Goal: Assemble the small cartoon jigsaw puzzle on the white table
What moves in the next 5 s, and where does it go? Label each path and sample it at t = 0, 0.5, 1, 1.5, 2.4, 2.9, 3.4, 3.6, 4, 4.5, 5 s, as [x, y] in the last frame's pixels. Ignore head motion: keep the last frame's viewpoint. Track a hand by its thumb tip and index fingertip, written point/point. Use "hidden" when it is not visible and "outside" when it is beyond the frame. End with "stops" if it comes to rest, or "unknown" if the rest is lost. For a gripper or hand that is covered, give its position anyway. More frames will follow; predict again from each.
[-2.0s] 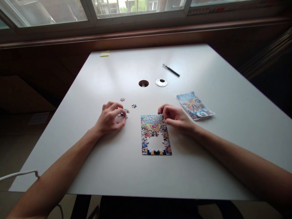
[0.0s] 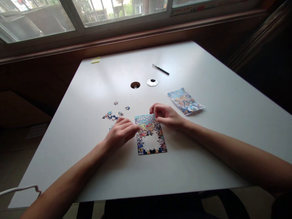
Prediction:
pinkish jigsaw piece: [139, 130] [145, 132] [144, 131] [151, 133] [155, 133] stops
left hand: [137, 130]/[139, 129] [143, 134]/[145, 134] [141, 132]/[144, 132] [149, 135]/[152, 135] [154, 134]/[156, 134] [153, 134]/[156, 133] [150, 136]/[156, 134] [148, 134]/[152, 130] [103, 109]/[103, 107] [103, 111]/[102, 111] [99, 114]/[96, 113]

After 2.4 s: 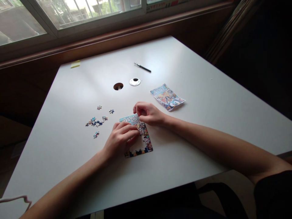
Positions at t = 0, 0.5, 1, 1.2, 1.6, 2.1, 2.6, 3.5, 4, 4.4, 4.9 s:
left hand: [138, 135]/[140, 135] [137, 135]/[140, 134] [135, 138]/[140, 134] [132, 136]/[135, 131] [82, 116]/[82, 115] [84, 119]/[82, 119] [79, 122]/[76, 122] [80, 124]/[77, 124] [81, 123]/[78, 123] [81, 123]/[78, 123] [80, 121]/[79, 120]

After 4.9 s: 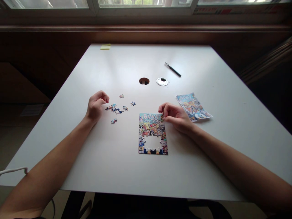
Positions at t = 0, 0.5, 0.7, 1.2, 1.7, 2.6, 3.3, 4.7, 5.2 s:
red and dark jigsaw piece: [107, 109] [107, 109] [109, 108] [108, 106] [108, 106] [117, 109] [140, 127] [148, 136] [148, 137]
left hand: [105, 103]/[104, 102] [106, 106]/[109, 104] [107, 108]/[110, 105] [105, 110]/[107, 107] [106, 110]/[107, 107] [117, 111]/[117, 109] [138, 129]/[138, 129] [140, 136]/[143, 132] [139, 139]/[144, 139]
right hand: [164, 119]/[169, 118] [165, 119]/[169, 118] [165, 119]/[169, 118] [165, 119]/[169, 119] [165, 119]/[169, 119] [165, 119]/[169, 119] [161, 125]/[160, 126] [151, 137]/[152, 137] [152, 139]/[152, 138]

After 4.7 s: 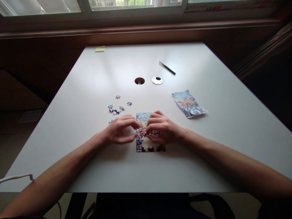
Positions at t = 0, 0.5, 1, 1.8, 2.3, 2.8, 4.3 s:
left hand: [137, 135]/[139, 131] [136, 138]/[141, 138] [137, 140]/[143, 139] [137, 140]/[143, 139] [137, 140]/[143, 138] [136, 140]/[143, 138] [130, 133]/[133, 130]
right hand: [148, 135]/[149, 134] [149, 137]/[149, 136] [149, 136]/[150, 136] [150, 136]/[149, 135] [150, 135]/[149, 135] [150, 136]/[147, 137] [155, 116]/[155, 119]

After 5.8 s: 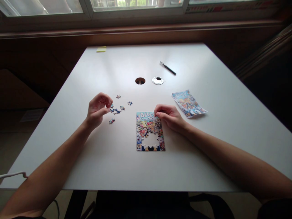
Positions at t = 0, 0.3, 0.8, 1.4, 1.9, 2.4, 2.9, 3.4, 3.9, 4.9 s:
multicolored jigsaw piece: [119, 96] [119, 96] [119, 96] [119, 96] [119, 96] [119, 96] [119, 96] [118, 97] [118, 98] [120, 104]
left hand: [109, 111]/[108, 105] [109, 111]/[107, 106] [109, 108]/[107, 104] [105, 101]/[104, 92] [108, 99]/[112, 89] [113, 103]/[117, 93] [118, 105]/[122, 99] [119, 107]/[122, 101] [118, 106]/[122, 101] [119, 106]/[121, 106]

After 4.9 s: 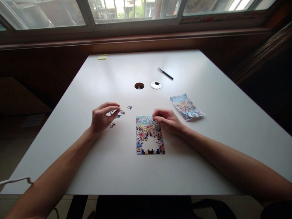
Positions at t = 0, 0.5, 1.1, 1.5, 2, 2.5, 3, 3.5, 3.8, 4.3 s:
multicolored jigsaw piece: [120, 109] [128, 114] [137, 121] [141, 127] [146, 136] [151, 138] stops
left hand: [119, 111]/[121, 111] [125, 116]/[129, 116] [133, 124]/[138, 125] [139, 128]/[141, 129] [143, 136]/[146, 137] [148, 140]/[151, 142] [148, 141]/[151, 141] [148, 141]/[152, 141] [146, 141]/[150, 142] [142, 137]/[150, 135]

